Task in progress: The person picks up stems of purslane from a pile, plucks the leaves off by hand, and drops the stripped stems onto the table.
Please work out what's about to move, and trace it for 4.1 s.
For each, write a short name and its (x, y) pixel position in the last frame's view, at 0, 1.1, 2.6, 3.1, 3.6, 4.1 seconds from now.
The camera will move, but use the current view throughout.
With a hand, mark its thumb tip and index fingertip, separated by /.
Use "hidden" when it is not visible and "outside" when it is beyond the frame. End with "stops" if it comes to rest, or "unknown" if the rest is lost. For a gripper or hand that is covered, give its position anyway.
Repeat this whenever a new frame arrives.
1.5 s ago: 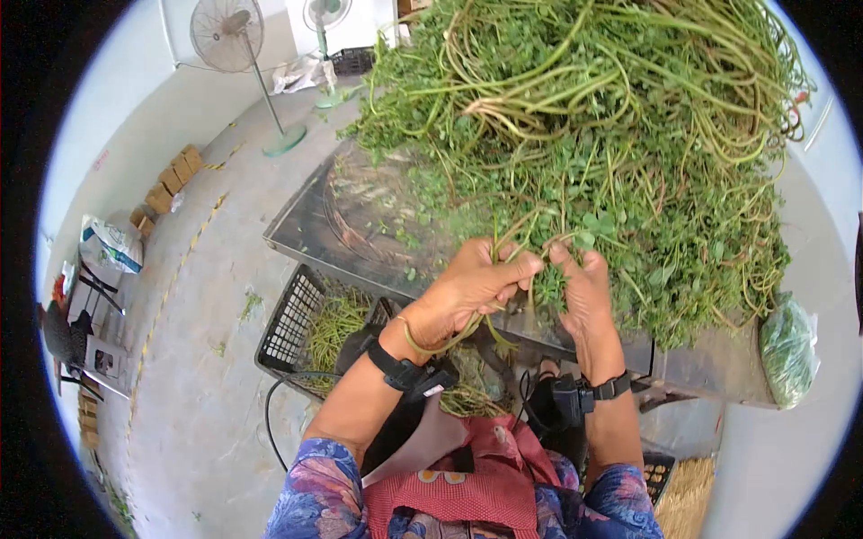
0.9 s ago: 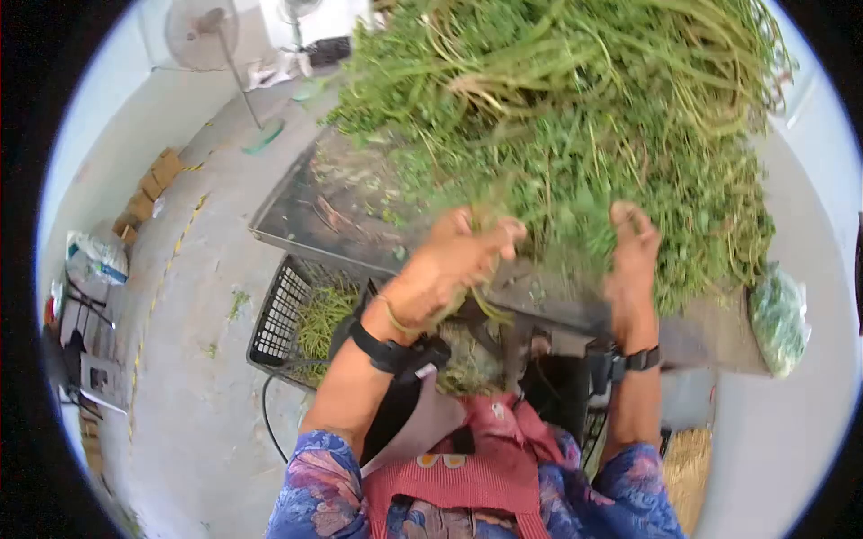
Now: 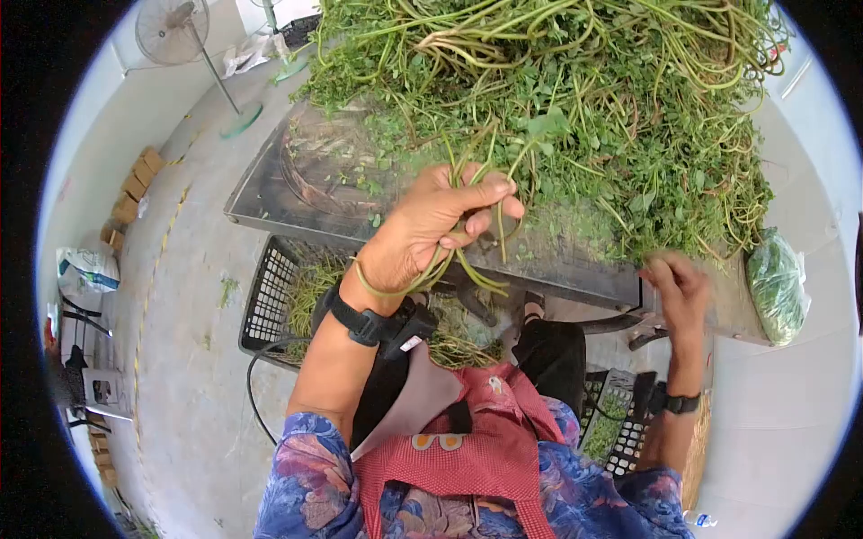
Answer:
bunch of stripped purslane stems: (458, 226) (466, 227) (414, 208) (398, 200) (452, 231) (452, 222)
long leafy purslane stem: hidden hidden (534, 165) (533, 156) (507, 193) (491, 170)
left hand: (503, 185)/(505, 191) (510, 198)/(508, 208) (442, 151)/(457, 170) (417, 130)/(420, 153) (487, 174)/(500, 207) (490, 174)/(490, 193)
right hand: (655, 263)/(650, 254) (562, 187)/(561, 183) (580, 189)/(565, 189) (529, 185)/(529, 188) (528, 190)/(516, 184) (511, 212)/(504, 210)

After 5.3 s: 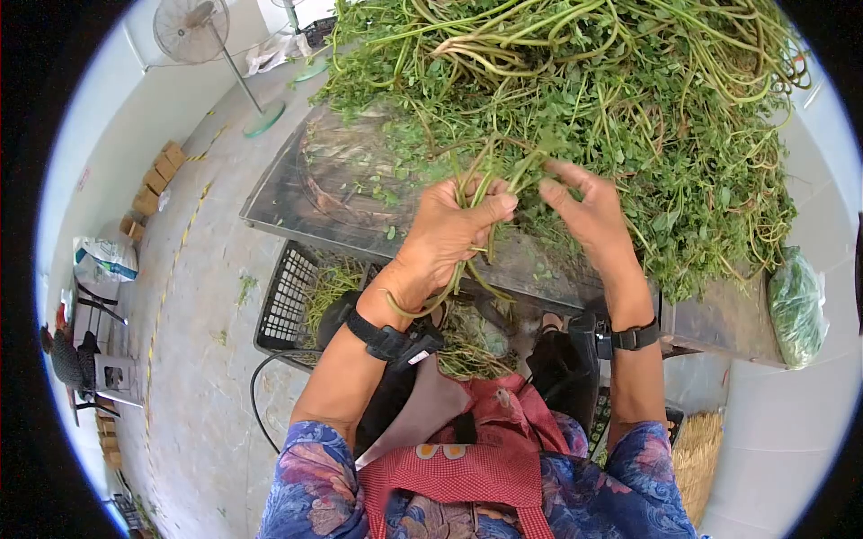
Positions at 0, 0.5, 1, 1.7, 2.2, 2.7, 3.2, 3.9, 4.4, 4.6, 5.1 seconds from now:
bunch of stripped purslane stems: (468, 232) (467, 233) (469, 232) (437, 228) (452, 230) (468, 239) (471, 239) (463, 240) (459, 240) (450, 233) (451, 233)
long leafy purslane stem: (515, 182) (518, 181) (520, 184) (476, 150) (508, 171) (533, 197) (538, 194) (533, 190) (520, 200) (509, 190) (508, 181)
left hand: (512, 199)/(503, 193) (510, 201)/(507, 197) (512, 195)/(506, 200) (468, 166)/(470, 176) (494, 189)/(496, 190) (519, 218)/(515, 214) (530, 215)/(528, 216) (522, 210)/(517, 216) (511, 211)/(503, 222) (500, 199)/(499, 211) (495, 194)/(496, 209)
right hand: (537, 187)/(543, 169) (602, 168)/(596, 171) (540, 209)/(548, 189) (601, 196)/(605, 193) (637, 141)/(595, 153) (588, 149)/(558, 170) (548, 195)/(540, 205) (529, 204)/(524, 211) (603, 182)/(610, 189) (644, 150)/(634, 176) (596, 192)/(577, 186)

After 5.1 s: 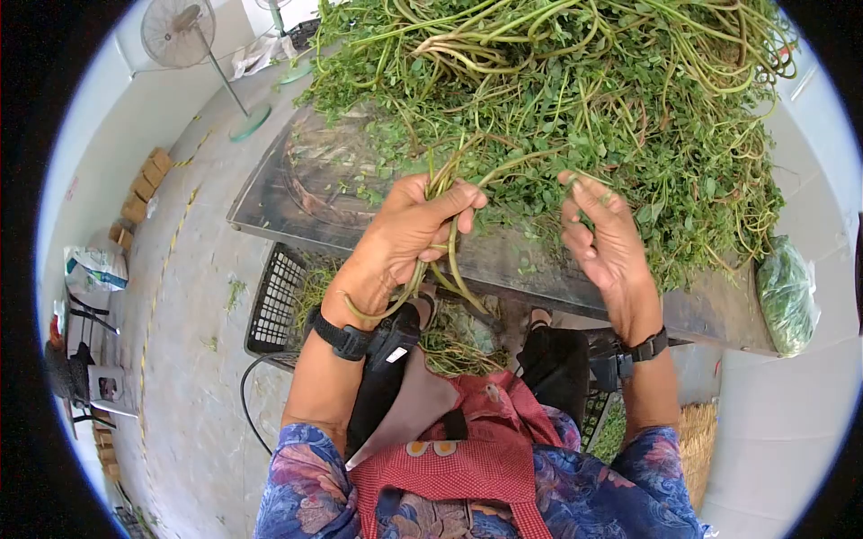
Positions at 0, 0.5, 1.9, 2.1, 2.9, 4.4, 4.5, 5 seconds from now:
bunch of stripped purslane stems: (433, 229) (452, 240) (445, 229) (426, 230) (394, 228) (365, 217) (368, 216) (408, 224)
long leafy purslane stem: (488, 177) (509, 194) (500, 172) (467, 176) (414, 169) hidden hidden hidden
left hand: (476, 189)/(478, 204) (501, 200)/(513, 213) (493, 177)/(500, 191) (467, 174)/(476, 193) (413, 155)/(429, 173) (364, 138)/(369, 164) (366, 136)/(366, 168) (418, 149)/(433, 162)
right hand: (577, 184)/(558, 179) (541, 178)/(538, 181) (540, 170)/(546, 164) (669, 114)/(654, 115) (558, 183)/(565, 189) (516, 145)/(531, 139) (482, 139)/(493, 131) (479, 170)/(486, 164)

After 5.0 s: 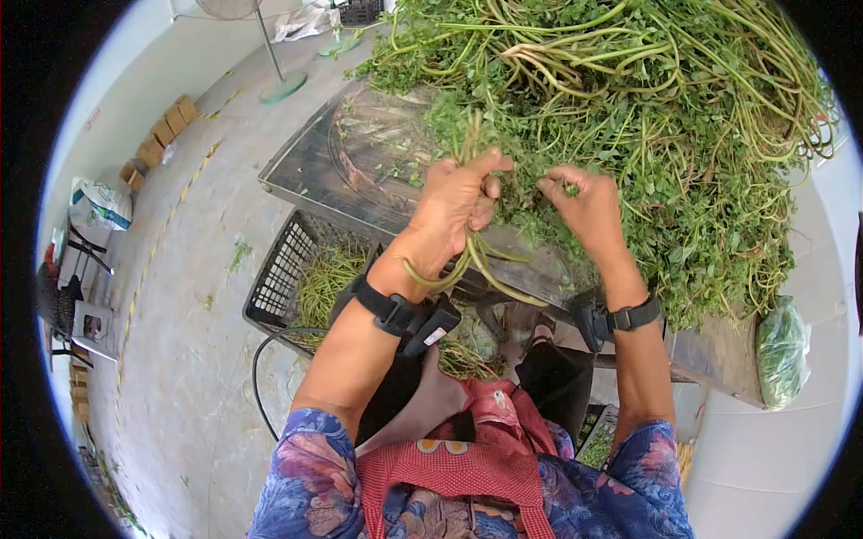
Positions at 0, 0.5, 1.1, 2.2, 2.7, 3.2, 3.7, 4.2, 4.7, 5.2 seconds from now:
bunch of stripped purslane stems: (471, 222) (485, 231) (483, 226) (494, 239) (497, 231) (464, 214) (507, 259) (508, 262) (517, 261) (510, 251)
leafy purslane stem: (526, 189) (527, 206) (535, 188) (554, 196) (548, 184) (500, 154) (569, 199) (576, 217) (586, 224) (555, 220)
plucked purslane leaf sprig: hidden hidden hidden (569, 255) (567, 270) (599, 276) (693, 341) hidden hidden hidden
left hand: (499, 151)/(506, 167) (521, 167)/(529, 176) (530, 178)/(530, 201) (551, 208)/(547, 215) (546, 184)/(553, 191) (505, 153)/(509, 157) (561, 215)/(564, 222) (568, 232)/(571, 232) (576, 235)/(580, 239) (564, 212)/(567, 221)
right hand: (544, 185)/(549, 180) (525, 225)/(524, 208) (574, 204)/(568, 186) (560, 189)/(558, 202) (577, 197)/(553, 211) (578, 227)/(578, 236) (705, 290)/(700, 292) (677, 406)/(679, 406) (608, 215)/(600, 223) (614, 179)/(603, 183)

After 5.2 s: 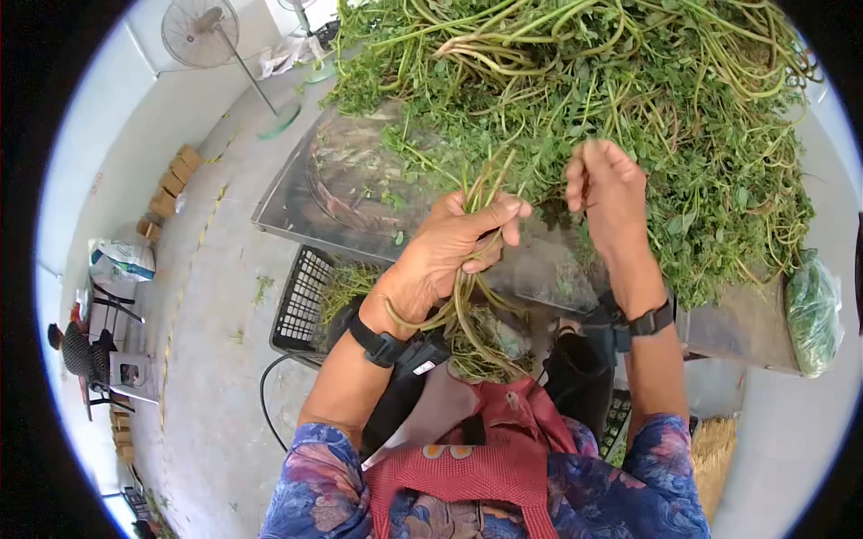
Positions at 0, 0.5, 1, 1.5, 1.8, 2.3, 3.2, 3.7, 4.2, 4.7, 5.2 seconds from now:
bunch of stripped purslane stems: (467, 256) (469, 240) (472, 237) (474, 243) (464, 242) (256, 249) hidden hidden hidden hidden hidden
short purslane stem: hidden hidden hidden hidden hidden hidden (499, 159) (494, 195) (473, 230) hidden hidden
leafy-tipped purslane stem: (429, 162) (429, 162) (429, 162) (429, 162) (429, 162) (429, 162) (429, 162) (429, 162) (429, 162) (474, 145) (460, 151)
left hand: (516, 205)/(526, 213) (513, 192)/(514, 198) (516, 189)/(520, 200) (526, 194)/(525, 206) (509, 191)/(510, 207) (273, 209)/(281, 219) (439, 149)/(445, 161) (467, 155)/(484, 162) (469, 180)/(483, 190) (475, 180)/(459, 167) (464, 154)/(474, 163)
right hand: (574, 156)/(565, 163) (547, 150)/(528, 168) (572, 136)/(556, 148) (554, 147)/(516, 173) (517, 188)/(516, 197) (593, 126)/(581, 150) (531, 166)/(533, 168) (510, 209)/(526, 208) (517, 152)/(517, 162) (575, 135)/(569, 137) (509, 226)/(516, 226)

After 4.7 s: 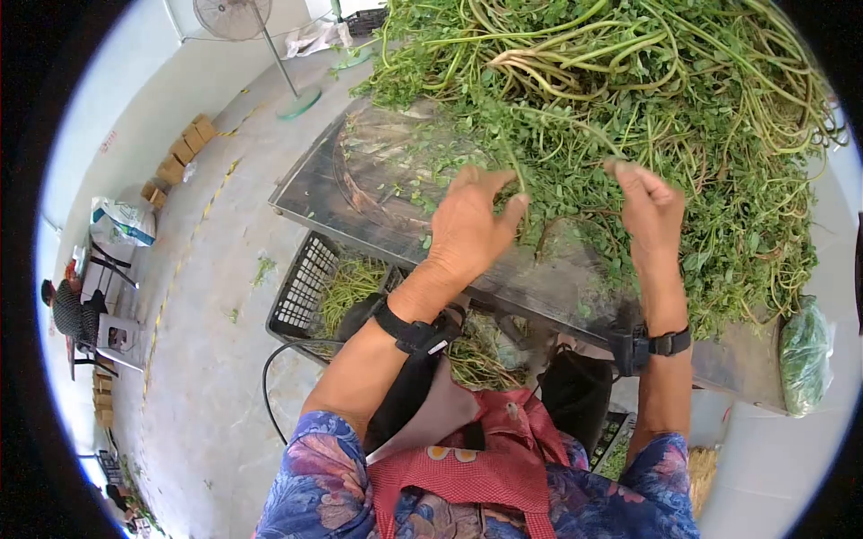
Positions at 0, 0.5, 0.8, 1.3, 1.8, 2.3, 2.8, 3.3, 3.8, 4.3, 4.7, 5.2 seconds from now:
leafy-tipped purslane stem: (512, 159) (494, 169) (525, 172) (518, 168) (595, 218) (594, 216) (589, 206) (580, 229) (615, 202) (580, 182) (577, 172) (612, 197)
left hand: (516, 195)/(500, 179) (513, 169)/(520, 179) (541, 194)/(546, 201) (532, 183)/(543, 190) (566, 237)/(567, 256) (560, 223)/(571, 241) (561, 223)/(570, 235) (569, 245)/(576, 236) (574, 246)/(583, 237) (561, 209)/(563, 223) (545, 199)/(558, 206) (561, 231)/(571, 234)
right hand: (619, 168)/(611, 167) (546, 246)/(552, 247) (601, 201)/(569, 225) (573, 264)/(572, 267) (574, 240)/(582, 234) (618, 212)/(594, 197) (606, 191)/(605, 192) (571, 214)/(571, 208) (642, 170)/(600, 174) (562, 167)/(573, 176) (604, 159)/(583, 160) (612, 154)/(570, 166)

